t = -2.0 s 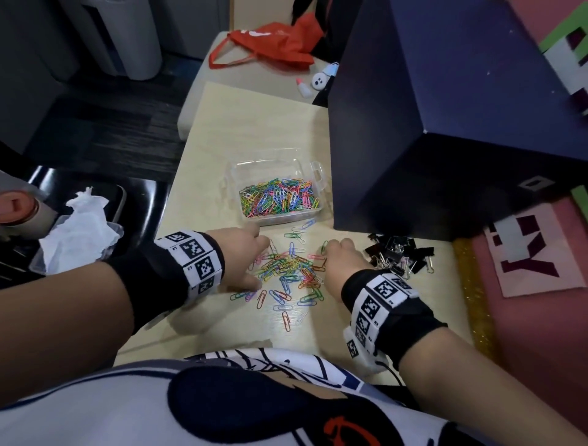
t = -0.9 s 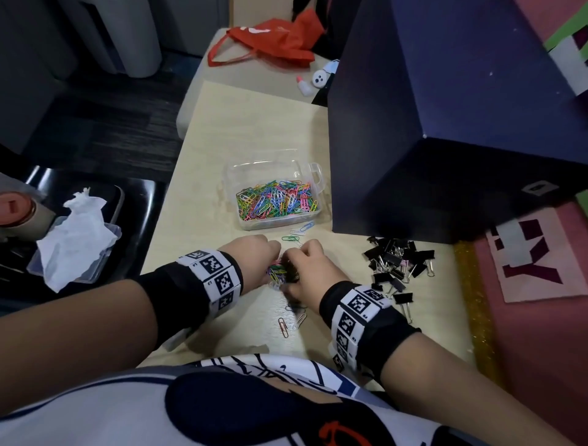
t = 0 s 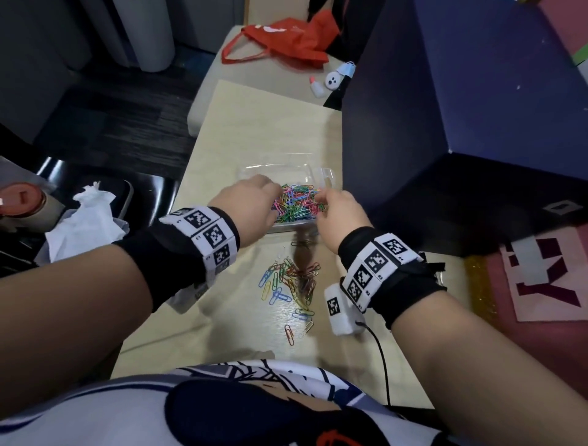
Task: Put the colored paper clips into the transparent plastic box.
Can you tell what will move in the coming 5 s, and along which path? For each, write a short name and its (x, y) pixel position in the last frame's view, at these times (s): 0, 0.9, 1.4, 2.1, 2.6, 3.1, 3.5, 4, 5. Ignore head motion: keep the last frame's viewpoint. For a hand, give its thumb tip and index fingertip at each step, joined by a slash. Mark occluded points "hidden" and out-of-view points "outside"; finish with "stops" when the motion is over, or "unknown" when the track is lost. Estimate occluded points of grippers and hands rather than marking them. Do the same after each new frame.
bunch of colored paper clips: (290, 281) (290, 281) (288, 288) (293, 296) (298, 304) (298, 304) (298, 304) (287, 300) (298, 290)
left hand: (278, 209)/(278, 186) (279, 239)/(284, 210) (270, 303)/(284, 261) (276, 277)/(279, 279) (282, 207)/(286, 202) (285, 288)/(301, 258) (283, 286)/(294, 266) (283, 304)/(288, 281) (278, 217)/(285, 203)
right hand: (324, 211)/(317, 194) (335, 234)/(321, 225) (298, 295)/(294, 263) (315, 283)/(313, 273) (305, 205)/(303, 195) (349, 302)/(346, 275) (335, 311)/(333, 285) (292, 315)/(296, 288) (320, 235)/(314, 227)

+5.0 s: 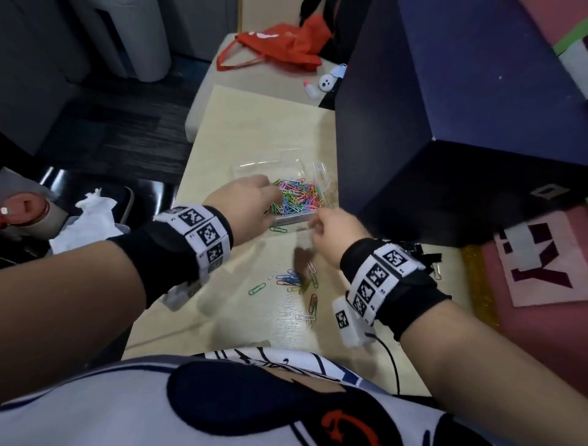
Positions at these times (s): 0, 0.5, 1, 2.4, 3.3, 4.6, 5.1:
bunch of colored paper clips: (296, 283) (296, 283) (281, 287) (299, 287) (301, 202) hidden hidden
left hand: (275, 213)/(281, 199) (274, 278)/(288, 255) (266, 279)/(269, 276) (253, 289)/(262, 276) (275, 222)/(283, 220) (281, 278)/(279, 277) (276, 291)/(273, 286)
right hand: (317, 229)/(310, 222) (317, 302)/(312, 272) (296, 294)/(285, 278) (303, 297)/(295, 280) (313, 203)/(303, 202) (342, 276)/(331, 268) (322, 262)/(324, 256)

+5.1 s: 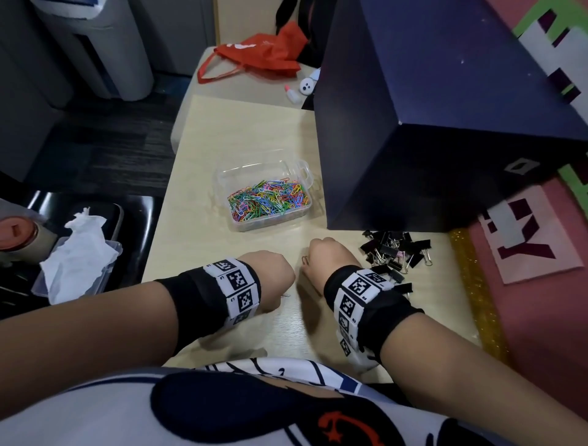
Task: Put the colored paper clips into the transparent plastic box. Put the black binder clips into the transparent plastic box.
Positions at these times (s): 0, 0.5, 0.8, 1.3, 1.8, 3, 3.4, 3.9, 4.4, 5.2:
transparent plastic box: (265, 190) (265, 190) (265, 190) (264, 187) (265, 216) (266, 227) (266, 229) (262, 230) (265, 223) (272, 210)
bunch of black binder clips: (393, 252) (393, 252) (393, 252) (393, 252) (393, 252) (393, 252) (393, 252) (393, 252) (398, 256) (338, 285)
left hand: (268, 290)/(265, 286) (267, 256)/(264, 256) (250, 190)/(252, 190) (250, 207)/(241, 211) (273, 256)/(258, 261) (266, 272)/(265, 224) (249, 226)/(244, 187) (197, 218)/(224, 214) (257, 269)/(243, 255) (285, 267)/(279, 252)
right hand: (311, 258)/(314, 252) (314, 256)/(312, 254) (312, 252)/(312, 247) (319, 257)/(320, 253) (325, 266)/(319, 258) (315, 256)/(308, 246) (321, 267)/(322, 263) (299, 234)/(295, 226) (376, 269)/(394, 240) (389, 252)/(407, 233)

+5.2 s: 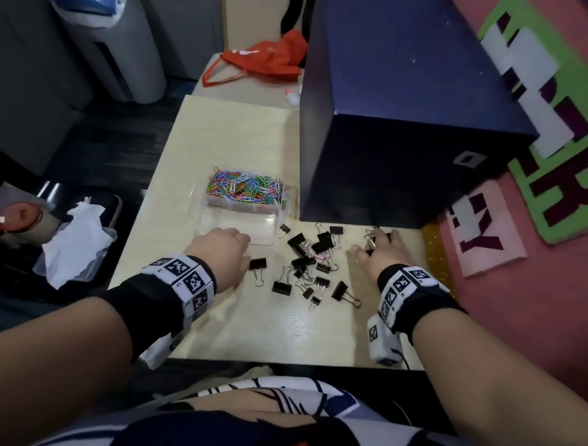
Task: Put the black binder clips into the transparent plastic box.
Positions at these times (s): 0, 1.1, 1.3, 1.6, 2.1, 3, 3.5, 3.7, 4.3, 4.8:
bunch of black binder clips: (311, 264) (311, 264) (311, 264) (311, 264) (296, 267) (275, 242) (276, 251) (282, 250) (268, 297) (268, 297)
black binder clip: (258, 267) (233, 221) (222, 207) (213, 209) stops
black binder clip: hidden (296, 256) (299, 242) (269, 208) (238, 214) stops
left hand: (249, 252)/(247, 239) (236, 229)/(235, 217) (229, 211)/(226, 193) (228, 241)/(232, 241) (270, 297)/(290, 268) (245, 248)/(251, 242) (232, 239)/(237, 235) (226, 277)/(225, 253) (226, 253)/(227, 242) (235, 273)/(255, 253)
right hand: (354, 244)/(376, 228) (297, 265)/(300, 244) (298, 250)/(303, 233) (266, 218)/(280, 193) (315, 310)/(326, 264) (292, 238)/(296, 230) (273, 262)/(281, 236) (281, 255)/(284, 242) (271, 218)/(264, 203) (264, 264)/(284, 219)

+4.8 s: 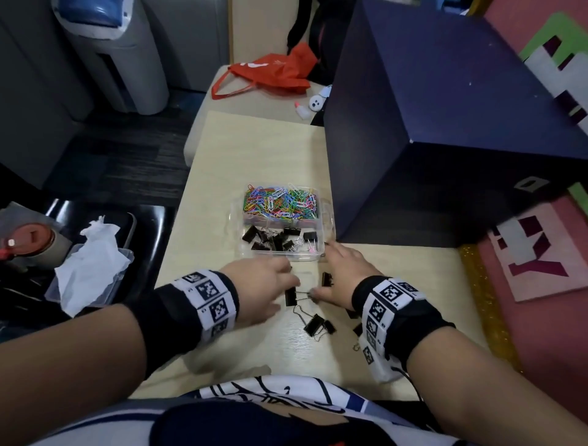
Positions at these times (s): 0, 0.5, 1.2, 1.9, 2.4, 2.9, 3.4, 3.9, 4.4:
transparent plastic box: (281, 223) (281, 223) (282, 222) (288, 246) (289, 245) (289, 246) (288, 249) (291, 245) (286, 244)
bunch of black binder clips: (320, 302) (320, 302) (320, 302) (320, 302) (320, 302) (320, 302) (320, 302) (320, 302) (375, 333)
left hand: (282, 302)/(298, 279) (277, 300)/(287, 289) (257, 244)/(258, 230) (250, 252)/(255, 246) (257, 255)/(255, 250) (252, 252)/(255, 247) (252, 247)/(251, 250) (255, 237)/(256, 235) (317, 346)/(319, 308)
right hand: (308, 290)/(322, 241) (335, 284)/(333, 274) (297, 253)/(295, 228) (267, 275)/(259, 260) (270, 271)/(267, 265) (260, 275)/(268, 266) (288, 267)/(278, 258) (379, 288)/(380, 270) (353, 342)/(358, 290)

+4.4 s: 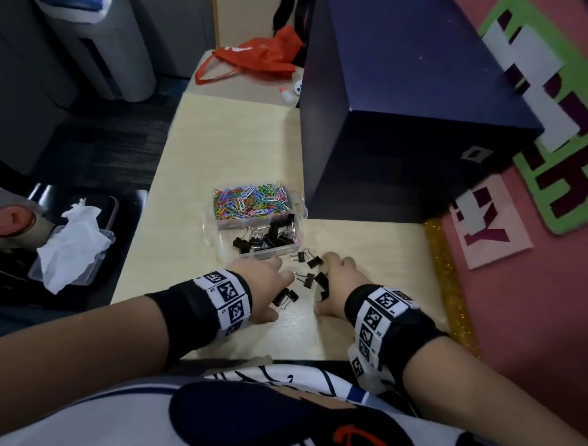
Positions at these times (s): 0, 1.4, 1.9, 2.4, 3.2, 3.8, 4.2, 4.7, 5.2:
bunch of black binder clips: (305, 283) (286, 271) (286, 271) (288, 262) (283, 221) (236, 231) stops
left hand: (278, 312)/(284, 278) (235, 259)/(249, 231) (252, 267)/(256, 261) (245, 272)/(249, 272) (265, 272)/(267, 266) (258, 271)/(262, 270) (246, 238)/(252, 220) (225, 210)/(215, 183) (226, 211)/(227, 181)
right hand: (314, 309)/(323, 262) (286, 227)/(275, 203) (321, 230)/(319, 222) (293, 275)/(299, 257) (312, 216)/(308, 211) (316, 260)/(309, 248) (320, 265)/(318, 253) (310, 226)/(311, 223) (330, 263)/(308, 248)

